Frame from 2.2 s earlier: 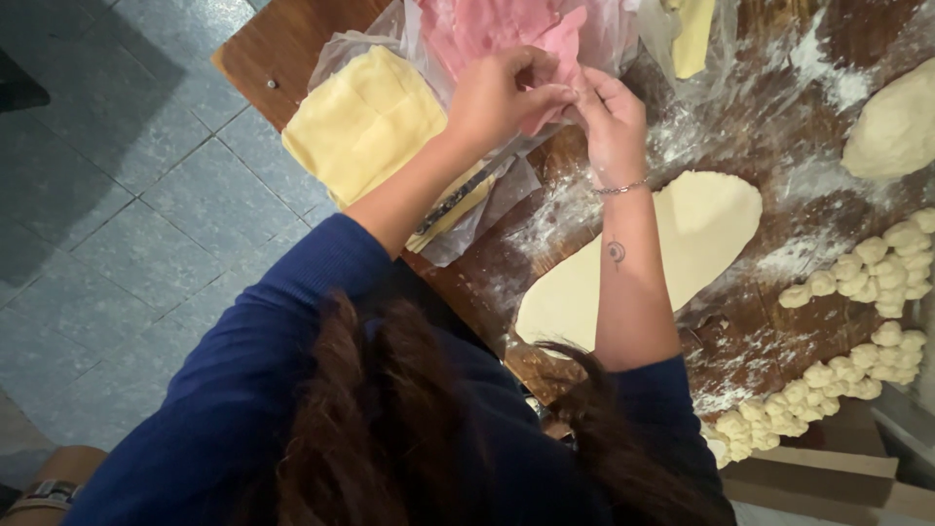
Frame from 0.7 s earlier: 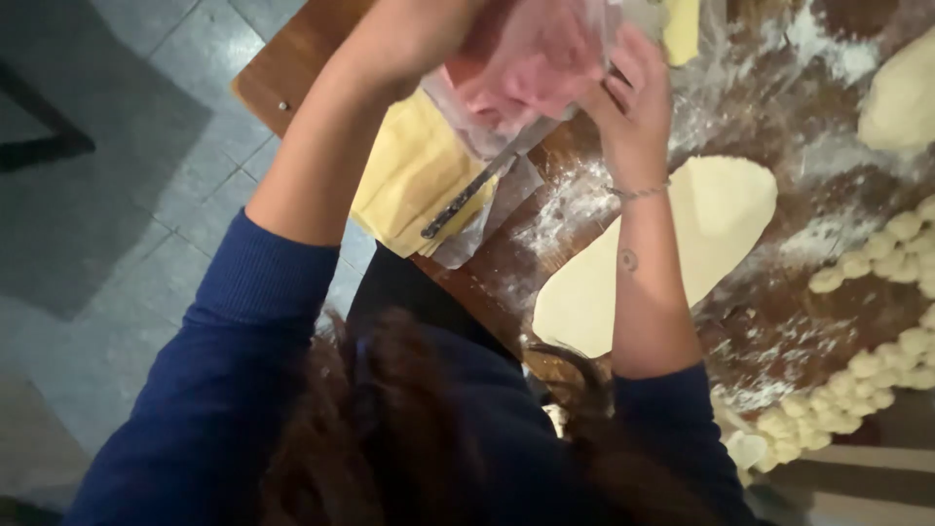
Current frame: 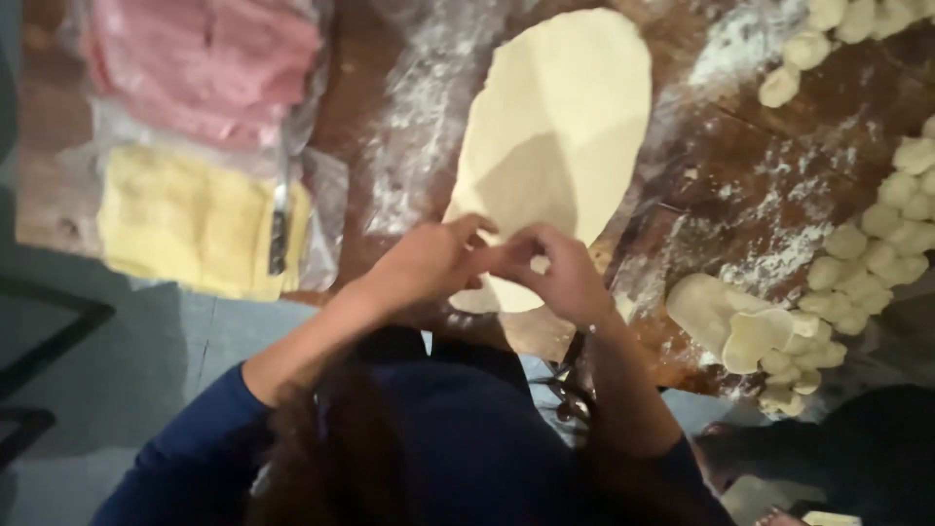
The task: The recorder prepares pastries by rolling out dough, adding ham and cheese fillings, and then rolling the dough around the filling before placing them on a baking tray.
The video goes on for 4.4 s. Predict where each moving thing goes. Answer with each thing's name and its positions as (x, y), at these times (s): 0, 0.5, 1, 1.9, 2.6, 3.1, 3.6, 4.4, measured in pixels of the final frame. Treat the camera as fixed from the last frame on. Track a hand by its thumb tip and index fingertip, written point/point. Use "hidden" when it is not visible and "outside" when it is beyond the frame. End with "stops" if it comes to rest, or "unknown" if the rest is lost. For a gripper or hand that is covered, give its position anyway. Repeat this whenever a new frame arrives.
pink ham slice: (489, 260) (577, 105) (619, 60) (579, 86) (496, 112) stops
pink ham slice: hidden hidden hidden hidden hidden (206, 8) (210, 94) (504, 236)
left hand: (494, 257)/(486, 229) (564, 69)/(560, 66) (557, 109)/(560, 91) (532, 163)/(551, 126) (156, 28)/outside (211, 43)/(203, 46) (268, 109)/(250, 84) (481, 251)/(477, 224)
right hand: (499, 263)/(510, 242) (601, 87)/(608, 78) (566, 128)/(597, 117) (616, 115)/(621, 112) (547, 148)/(556, 133) (404, 226)/(409, 211) (296, 199)/(309, 137) (509, 228)/(499, 216)

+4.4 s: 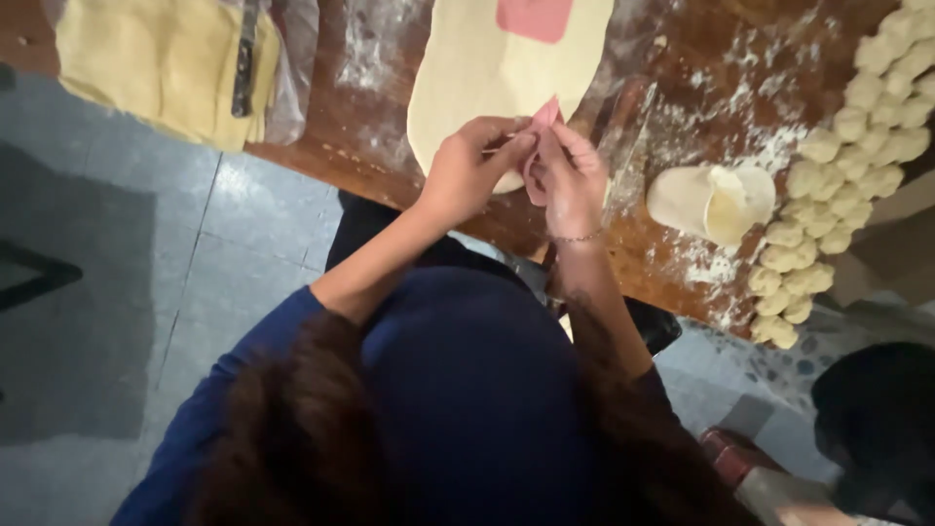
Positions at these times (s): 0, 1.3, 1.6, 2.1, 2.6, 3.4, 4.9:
pink ham slice: (544, 139) (610, 117) (501, 164) (470, 153) (494, 161) (479, 151) (466, 149)
pink ham slice: hidden (353, 33) (321, 69) (266, 86) (304, 91) (320, 105) (298, 87)
left hand: (524, 142)/(519, 124) (295, 2)/outside (292, 37)/(299, 25) (256, 68)/(270, 66) (307, 97)/(311, 82) (317, 99)/(321, 88) (283, 85)/(284, 74)
right hand: (547, 135)/(537, 127) (611, 115)/(618, 107) (514, 145)/(512, 132) (485, 111)/(488, 101) (494, 124)/(493, 121) (472, 120)/(477, 114) (474, 114)/(469, 102)

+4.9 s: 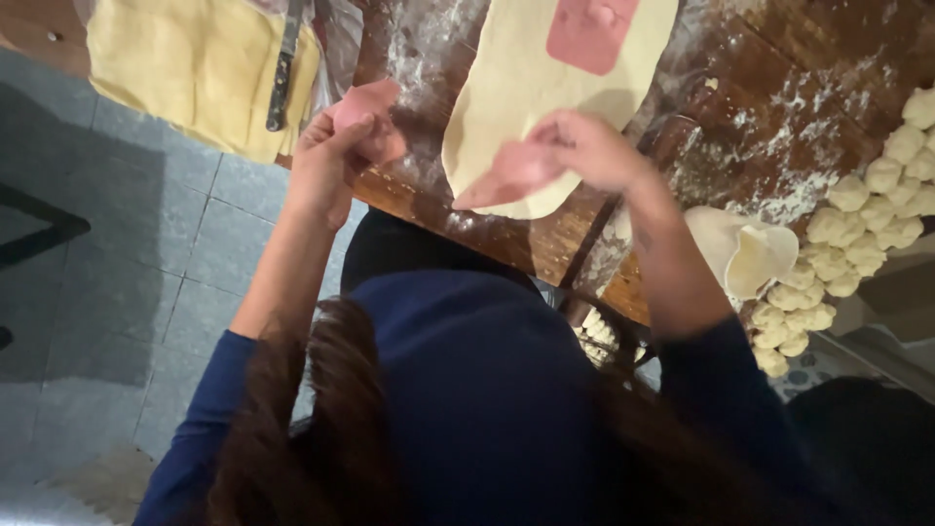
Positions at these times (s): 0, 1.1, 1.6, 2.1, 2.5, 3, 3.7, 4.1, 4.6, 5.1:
pink ham slice: (514, 172) (547, 68) stops
pink ham slice: (368, 114) (499, 184) (533, 158) (511, 131) stops
black-handled knife: (288, 51) (288, 51) (288, 51) (288, 51) (288, 51) (278, 41) hidden hidden (475, 91) (520, 146)
thick piece of cheese: hidden hidden hidden hidden hidden hidden outside outside outside (417, 59)
left hand: (362, 118)/(362, 105) (486, 206)/(500, 182) (526, 134)/(531, 118) (480, 133)/(484, 106) (354, 163)/(341, 142) (271, 78)/(255, 56) outside outside outside (423, 47)/(456, 41)
right hand: (538, 150)/(531, 136) (516, 217)/(510, 176) (547, 149)/(553, 139) (562, 136)/(598, 106) (562, 117)/(556, 101) (380, 99)/(368, 107) (420, 125)/(411, 124) (458, 214)/(442, 212) (427, 137)/(442, 118) (476, 191)/(490, 177)

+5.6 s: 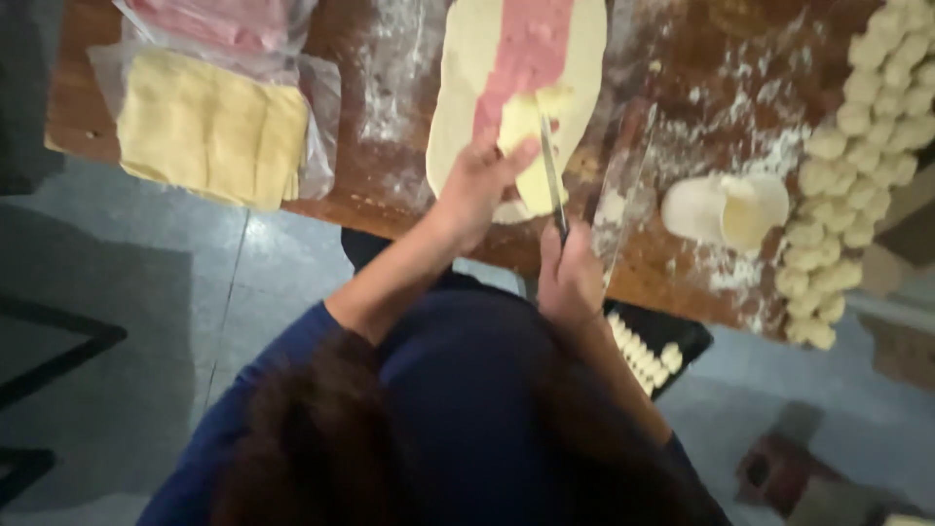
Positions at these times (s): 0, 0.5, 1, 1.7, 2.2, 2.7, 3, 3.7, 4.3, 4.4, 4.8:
black-handled knife: (554, 183) (569, 203) (627, 218) (592, 54) (681, 15) outside (574, 20) (455, 112) (460, 118) (493, 91) (500, 40)
thick piece of cheese: (527, 149) (580, 171) (532, 173) (461, 109) (366, 52) (399, 75) (424, 65) (420, 70) (399, 107) (401, 109) (435, 106)
thin cheese strip: hidden hidden hidden hidden (558, 46) (554, 41) outside stops
left hand: (534, 148)/(547, 121) (600, 205)/(597, 176) (538, 174)/(544, 166) (460, 85)/(472, 101) (322, 26)/(349, 21) (364, 47)/(390, 49) (415, 62)/(429, 55) (428, 84)/(428, 62) (392, 89)/(398, 81) (386, 102)/(398, 95) (450, 132)/(424, 96)
right hand: (553, 234)/(563, 221) (558, 242)/(573, 235) (643, 235)/(615, 260) (521, 107)/(548, 90) (585, 31)/(617, 25) (557, 20)/outside (540, 52)/(549, 61) (449, 144)/(459, 105) (460, 152)/(466, 152) (463, 130)/(468, 142) (448, 107)/(456, 93)

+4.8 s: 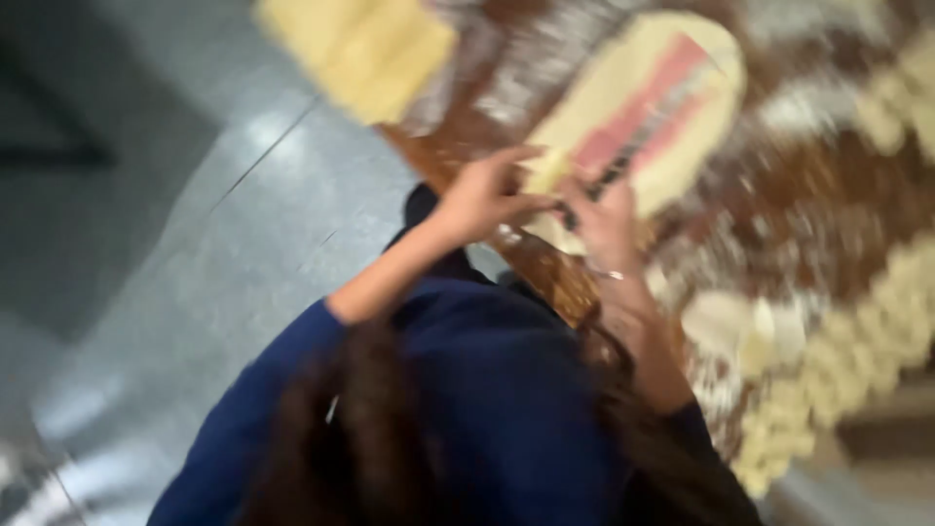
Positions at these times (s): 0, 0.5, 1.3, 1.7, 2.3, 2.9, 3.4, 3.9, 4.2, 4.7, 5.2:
black-handled knife: (631, 146) (769, 219) (651, 137) (707, 141) (710, 112) hidden hidden hidden hidden hidden hidden
thick piece of cheese: (545, 175) (549, 142) (448, 63) (505, 98) (487, 105) outside hidden hidden hidden hidden hidden
thin cheese strip: (689, 114) (689, 114) (689, 114) (689, 114) (695, 103) (664, 100) stops
thin cheese strip: hidden (644, 201) (598, 178) (597, 166) stops
thin square cheese slice: hidden hidden hidden hidden hidden hidden hidden (294, 28) (297, 11) (308, 11) (437, 49)
left hand: (547, 208)/(539, 158) (534, 117)/(540, 103) (432, 44)/(433, 43) (495, 67)/(503, 76) (483, 75)/(487, 92) outside (384, 21)/outside (315, 49)/(293, 13) (313, 27)/outside (313, 9)/outside (429, 69)/(419, 39)
right hand: (557, 184)/(570, 174) (680, 211)/(704, 223) (603, 164)/(638, 161) (645, 144)/(673, 161) (656, 128)/(687, 134) (656, 233)/(679, 239) (625, 214)/(654, 204) (577, 211)/(606, 187) (550, 212)/(583, 185) (546, 215)/(573, 191) (526, 182)/(549, 149)

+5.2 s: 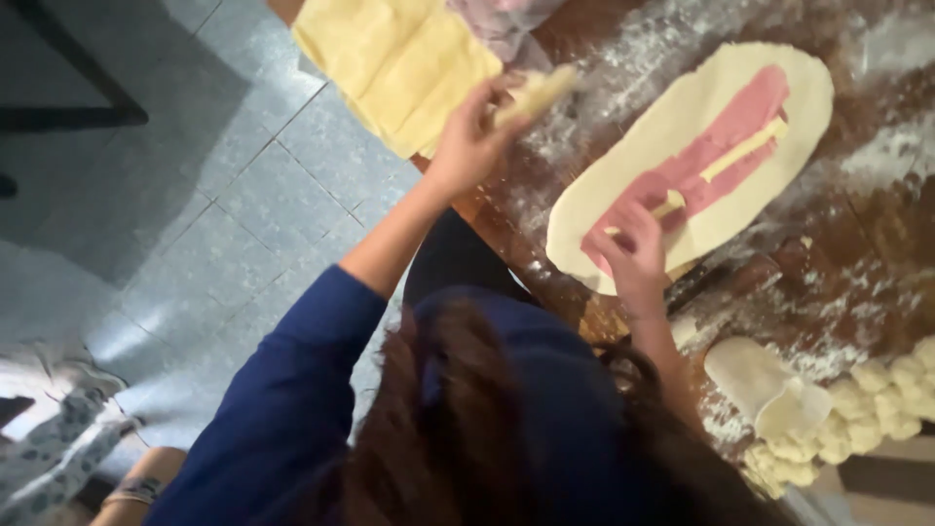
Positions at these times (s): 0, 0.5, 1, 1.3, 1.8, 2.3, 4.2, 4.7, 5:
oval sheet of dough: (691, 165) (691, 165) (691, 165) (691, 165) (691, 165) (691, 165) (726, 205) (713, 217) (726, 222)
thin square cheese slice: (533, 98) (659, 252) (672, 275) (715, 256) (738, 257) (735, 198) hidden hidden hidden
small piece of sliced cheese: hidden hidden hidden hidden (600, 150) (603, 248) hidden hidden hidden
left hand: (520, 117)/(516, 85) (644, 252)/(647, 245) (663, 277)/(658, 256) (711, 256)/(704, 250) (607, 171)/(602, 163) (599, 272)/(608, 231) (642, 271)/(647, 233) (642, 279)/(639, 255) (641, 335)/(670, 285)
right hand: (598, 236)/(626, 201) (675, 263)/(685, 229) (684, 288)/(697, 261) (725, 265)/(728, 243) (761, 264)/(768, 251) (750, 202)/(759, 186) (808, 134)/(825, 125) (789, 160)/(781, 150) (824, 175)/(812, 170)

